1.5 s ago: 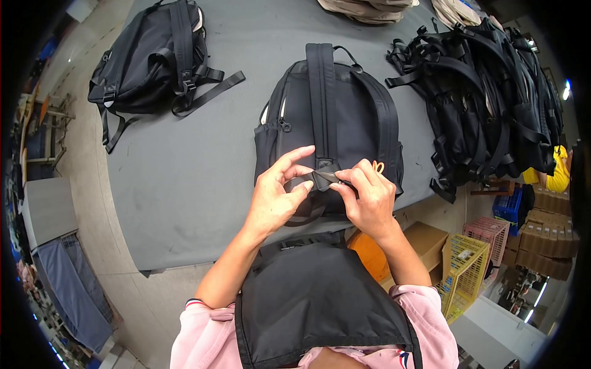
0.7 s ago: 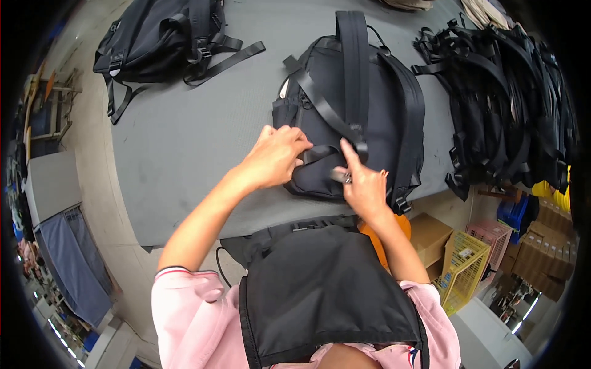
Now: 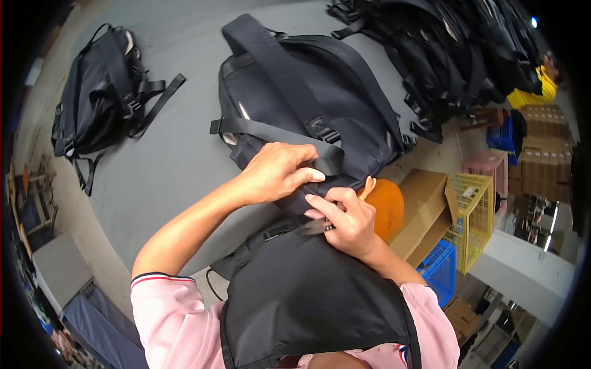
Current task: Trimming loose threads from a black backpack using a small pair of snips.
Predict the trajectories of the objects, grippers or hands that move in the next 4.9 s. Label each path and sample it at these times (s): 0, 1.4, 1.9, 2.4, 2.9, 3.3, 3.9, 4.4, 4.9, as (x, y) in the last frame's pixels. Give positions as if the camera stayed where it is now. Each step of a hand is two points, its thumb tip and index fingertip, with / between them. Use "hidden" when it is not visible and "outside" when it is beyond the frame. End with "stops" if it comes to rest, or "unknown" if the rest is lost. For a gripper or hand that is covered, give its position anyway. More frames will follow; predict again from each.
black backpack: (309, 115) (295, 111) (289, 114) (283, 118) (278, 119) stops
thread snips with orange cord: (320, 227) (350, 185) (351, 181) (341, 169) (333, 168) (334, 167) (333, 169) (337, 173) (338, 168)
left hand: (320, 176)/(303, 168) (325, 173)/(314, 126) (313, 180)/(309, 164) (297, 176)/(292, 179) (300, 178)/(295, 180) (300, 176)/(294, 180) (302, 178)/(295, 182) (302, 179)/(298, 182) (298, 176)/(290, 178)
right hand: (313, 213)/(312, 197) (338, 169)/(345, 158) (327, 174)/(335, 164) (340, 175)/(343, 153) (337, 173)/(341, 161) (336, 173)/(342, 160) (336, 175)/(341, 163) (340, 179)/(346, 167) (336, 175)/(343, 163)

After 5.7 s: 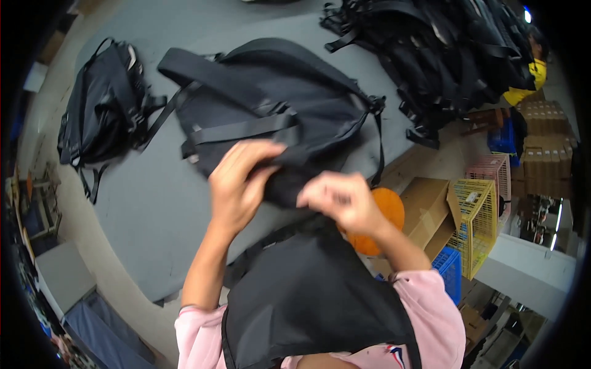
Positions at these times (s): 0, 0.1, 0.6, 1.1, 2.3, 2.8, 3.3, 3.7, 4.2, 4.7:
black backpack: (272, 115) (270, 135) (263, 141) (286, 125) (300, 132) (305, 134) (304, 134) (304, 135) (306, 130) (270, 144)
thread snips with orange cord: (340, 197) (363, 224) (351, 196) (380, 147) (367, 150) (379, 153) (384, 154) (379, 154) (377, 159) (359, 130)
left hand: (271, 168)/(277, 149) (235, 189)/(237, 175) (310, 164)/(298, 156) (326, 88)/(322, 95) (351, 117)/(344, 128) (353, 115)/(349, 128) (353, 116)/(348, 128) (352, 116)/(347, 128) (358, 139)/(343, 141) (315, 136)/(317, 135)
right hand: (311, 197)/(306, 198) (329, 211)/(322, 209) (349, 184)/(339, 186) (363, 141)/(372, 124) (346, 156)/(357, 134) (379, 159)/(380, 145) (382, 159)/(385, 145) (377, 157)/(379, 148) (376, 161)/(378, 153) (342, 127)/(342, 125)

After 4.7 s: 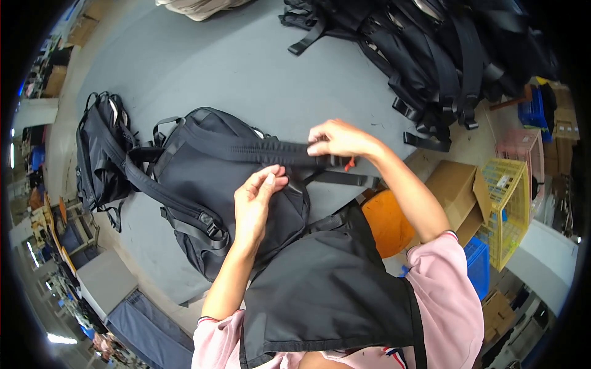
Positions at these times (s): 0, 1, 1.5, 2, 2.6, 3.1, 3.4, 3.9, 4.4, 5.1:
black backpack: (231, 189) (222, 196) stops
thread snips with orange cord: (332, 149) (304, 205) (306, 204) (311, 209) (313, 208) (314, 208) (309, 208) (316, 210) stops
right hand: (310, 151)/(313, 145) (315, 206)/(305, 195) (313, 209)/(303, 191) (327, 212)/(310, 196) (332, 215)/(314, 196) (328, 218)/(314, 196) (322, 212)/(308, 196) (334, 216)/(318, 198) stops

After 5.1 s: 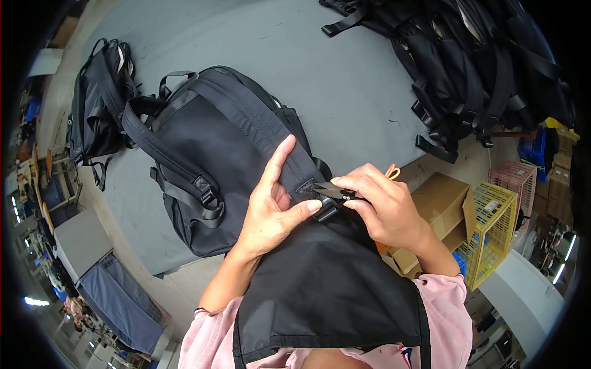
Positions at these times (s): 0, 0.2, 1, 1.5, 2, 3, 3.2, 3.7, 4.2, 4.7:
thread snips with orange cord: (337, 192) (333, 192) (381, 152) (326, 191) (345, 178) (329, 188) (349, 176) (336, 176) (349, 186) (334, 188)
right hand: (351, 200)/(340, 180) (347, 198)/(338, 180) (357, 147)/(364, 146) (330, 186)/(323, 180) (341, 185)/(342, 166) (340, 191)/(332, 178) (342, 180)/(343, 166) (321, 181)/(326, 174) (348, 192)/(350, 177) (339, 191)/(339, 180)

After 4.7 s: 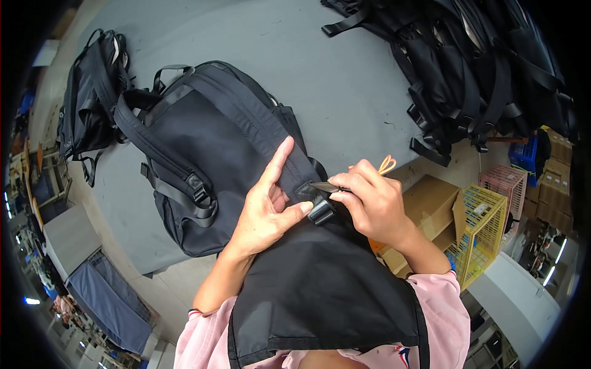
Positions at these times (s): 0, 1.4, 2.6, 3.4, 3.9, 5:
black backpack: (224, 158) (218, 157) (217, 153) (215, 147) (217, 146) (229, 148)
thread snips with orange cord: (331, 188) (300, 150) (306, 168) (328, 142) (302, 108) (365, 153)
left hand: (311, 207)/(291, 139) (273, 194)/(281, 175) (284, 192)/(279, 171) (313, 216)/(289, 193) (301, 192)/(284, 188) (310, 169)/(309, 145)
right hand: (337, 192)/(337, 180) (285, 166)/(275, 157) (309, 174)/(305, 157) (317, 151)/(317, 138) (286, 116)/(288, 121) (343, 167)/(340, 158)

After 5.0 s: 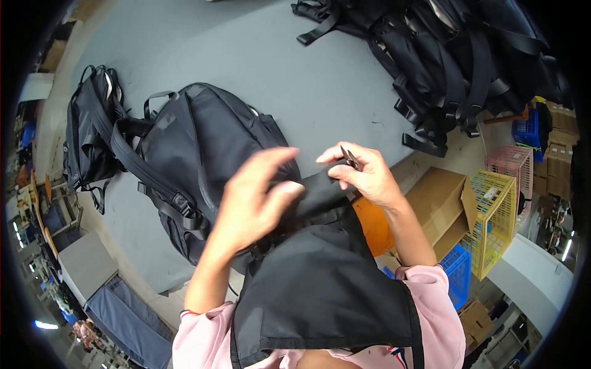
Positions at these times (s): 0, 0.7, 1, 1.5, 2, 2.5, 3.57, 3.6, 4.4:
thread snips with orange cord: (350, 159) (327, 164) (331, 165) (331, 171) (337, 170) (313, 206) (302, 123) (289, 121) (313, 195)
left hand: (294, 182)/(291, 158) (300, 166)/(307, 169) (301, 164)/(307, 171) (300, 170)/(309, 175) (305, 170)/(310, 178) (292, 177)/(308, 163) (264, 181)/(258, 157) (264, 184)/(258, 158) (275, 207)/(277, 211)
right hand: (329, 175)/(326, 166) (329, 168)/(331, 157) (328, 172)/(333, 159) (330, 176)/(335, 164) (331, 172)/(335, 163) (312, 194)/(298, 187) (285, 132)/(291, 128) (274, 129)/(280, 126) (302, 195)/(306, 192)

